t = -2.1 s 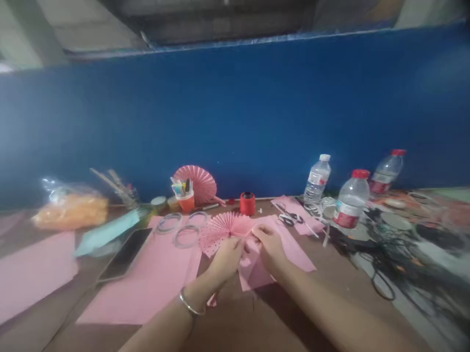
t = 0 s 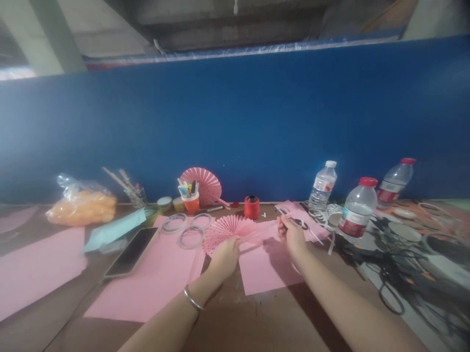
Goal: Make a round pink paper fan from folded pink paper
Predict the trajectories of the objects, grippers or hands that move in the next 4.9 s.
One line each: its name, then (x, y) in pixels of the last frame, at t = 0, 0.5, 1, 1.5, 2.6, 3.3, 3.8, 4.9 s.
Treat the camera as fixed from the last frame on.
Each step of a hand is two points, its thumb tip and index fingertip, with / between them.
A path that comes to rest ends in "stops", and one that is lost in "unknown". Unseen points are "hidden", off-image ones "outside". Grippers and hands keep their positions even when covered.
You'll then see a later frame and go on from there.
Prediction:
folded pink paper strip: (253, 234) (248, 230) (253, 240) (251, 239) (252, 239) (250, 243) (249, 229) (254, 251)
left hand: (239, 244)/(243, 248) (223, 225)/(225, 225) (234, 235)/(237, 233) (234, 233)/(234, 231) (237, 236)/(235, 231) (242, 247)/(247, 245) (217, 224)/(219, 224) (231, 245)/(231, 242)
right hand: (281, 216)/(281, 220) (274, 220)/(275, 221) (253, 242)/(249, 238) (254, 243)/(250, 240) (253, 244)/(252, 240) (252, 246)/(250, 246) (266, 233)/(263, 234) (274, 254)/(277, 252)

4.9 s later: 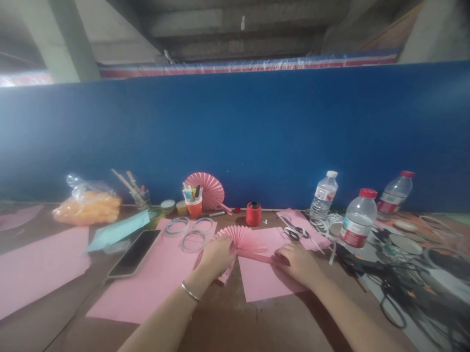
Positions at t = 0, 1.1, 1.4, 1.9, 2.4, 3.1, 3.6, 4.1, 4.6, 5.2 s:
folded pink paper strip: (256, 256) (259, 258) (259, 257) (261, 258) (259, 255) (260, 244) (255, 254) (256, 253) (268, 266) (265, 274)
pleated pink fan with punched holes: (231, 241) (228, 257) stops
left hand: (233, 249)/(233, 247) (243, 260)/(246, 262) (245, 260)/(245, 262) (247, 262)/(248, 264) (243, 256)/(244, 259) (242, 241)/(240, 235) (249, 243)/(245, 239) (248, 243)/(245, 238) (253, 245)/(250, 239) (260, 257)/(257, 251)
right hand: (276, 260)/(278, 259) (269, 259)/(268, 257) (267, 261)/(268, 261) (267, 263)/(268, 264) (273, 259)/(271, 253) (278, 250)/(277, 253) (260, 260)/(257, 265) (262, 257)/(261, 261) (263, 257)/(268, 264) (264, 257)/(268, 266)

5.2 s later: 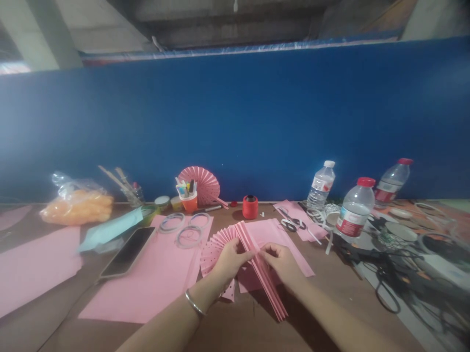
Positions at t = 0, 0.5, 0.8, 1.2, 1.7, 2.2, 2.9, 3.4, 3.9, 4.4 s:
folded pink paper strip: (261, 268) (260, 263) (259, 263) (258, 262) (258, 273) (259, 276) (256, 271) (255, 267) (265, 240) (255, 263)
left hand: (255, 252)/(253, 245) (251, 247)/(249, 242) (248, 248)/(244, 245) (245, 246)/(243, 238) (257, 260)/(255, 241) (257, 260)/(258, 248) (258, 257)/(257, 251) (260, 273)/(262, 267) (250, 252)/(249, 256) (252, 249)/(250, 253)
right hand: (260, 251)/(264, 260) (266, 245)/(270, 253) (266, 243)/(271, 251) (266, 244)/(269, 250) (260, 252)/(258, 246) unknown

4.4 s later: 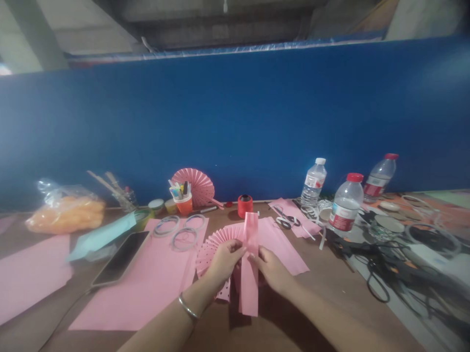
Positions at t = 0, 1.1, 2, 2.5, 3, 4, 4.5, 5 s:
folded pink paper strip: (250, 263) (247, 258) (243, 259) (244, 261) (246, 244) (240, 263) (244, 268) (242, 267)
left hand: (247, 249)/(246, 253) (250, 248)/(249, 252) (231, 230)/(234, 236) (231, 234)/(226, 227) (223, 232)/(219, 231) (247, 248)/(248, 256) (246, 249)/(253, 260) (252, 254)/(255, 264)
right hand: (249, 255)/(251, 259) (249, 257)/(253, 256) (243, 265)/(245, 275) (245, 262)/(251, 278) (261, 242)/(266, 252) (250, 241)/(248, 237) (255, 239)/(253, 249) (253, 246)/(254, 251)

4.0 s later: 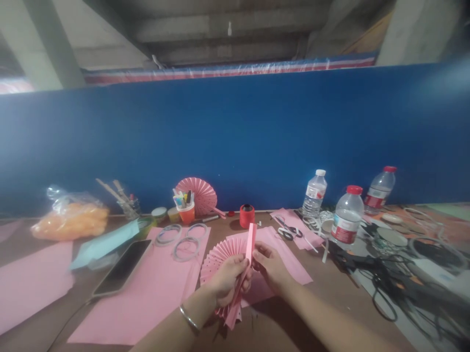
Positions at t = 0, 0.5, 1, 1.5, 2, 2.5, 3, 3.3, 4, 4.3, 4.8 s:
folded pink paper strip: (243, 274) (247, 280) (245, 278) (246, 286) (240, 287) (239, 283) (241, 276) (244, 280) (248, 263) (254, 250) (260, 251)
left hand: (251, 259)/(251, 267) (249, 260)/(256, 271) (255, 265)/(258, 276) (257, 261)/(260, 278) (256, 268)/(255, 281) (254, 265)/(254, 274) (253, 266)/(253, 276) (254, 266)/(254, 279) (248, 265)/(249, 276) (244, 262)/(241, 271) (249, 267)/(246, 278)
right hand: (253, 252)/(251, 247) (258, 250)/(256, 260) (256, 257)/(257, 262) (254, 260)/(260, 266) (257, 257)/(259, 260) (255, 251)/(253, 257) (267, 237)/(261, 242) (251, 253)/(256, 267) (275, 232)/(276, 241) (288, 225)/(287, 232) (254, 259)/(250, 252)

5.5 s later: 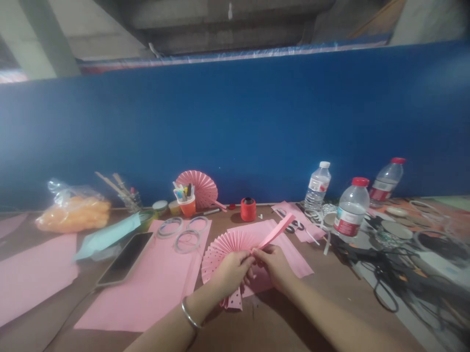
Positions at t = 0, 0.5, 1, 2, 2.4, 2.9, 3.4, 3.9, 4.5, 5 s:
folded pink paper strip: (267, 241) (265, 237) (272, 240) (272, 243) (264, 232) (262, 233) (266, 234) (259, 232) (257, 248) (257, 249)
left hand: (254, 257)/(257, 269) (253, 250)/(251, 254) (253, 252)/(249, 255) (255, 256)/(251, 259) (251, 251)/(251, 250) (252, 255)/(254, 250) (250, 251)/(254, 249) (254, 255)/(258, 259) (254, 256)/(250, 274) (257, 259)/(258, 274)
right hand: (253, 249)/(254, 258) (253, 251)/(254, 253) (254, 253)/(259, 260) (254, 249)/(259, 259) (254, 248)/(254, 254) (254, 250)/(255, 258) (254, 250)/(254, 255) (252, 252)/(254, 248) (260, 242)/(262, 248) (256, 247)/(254, 250)

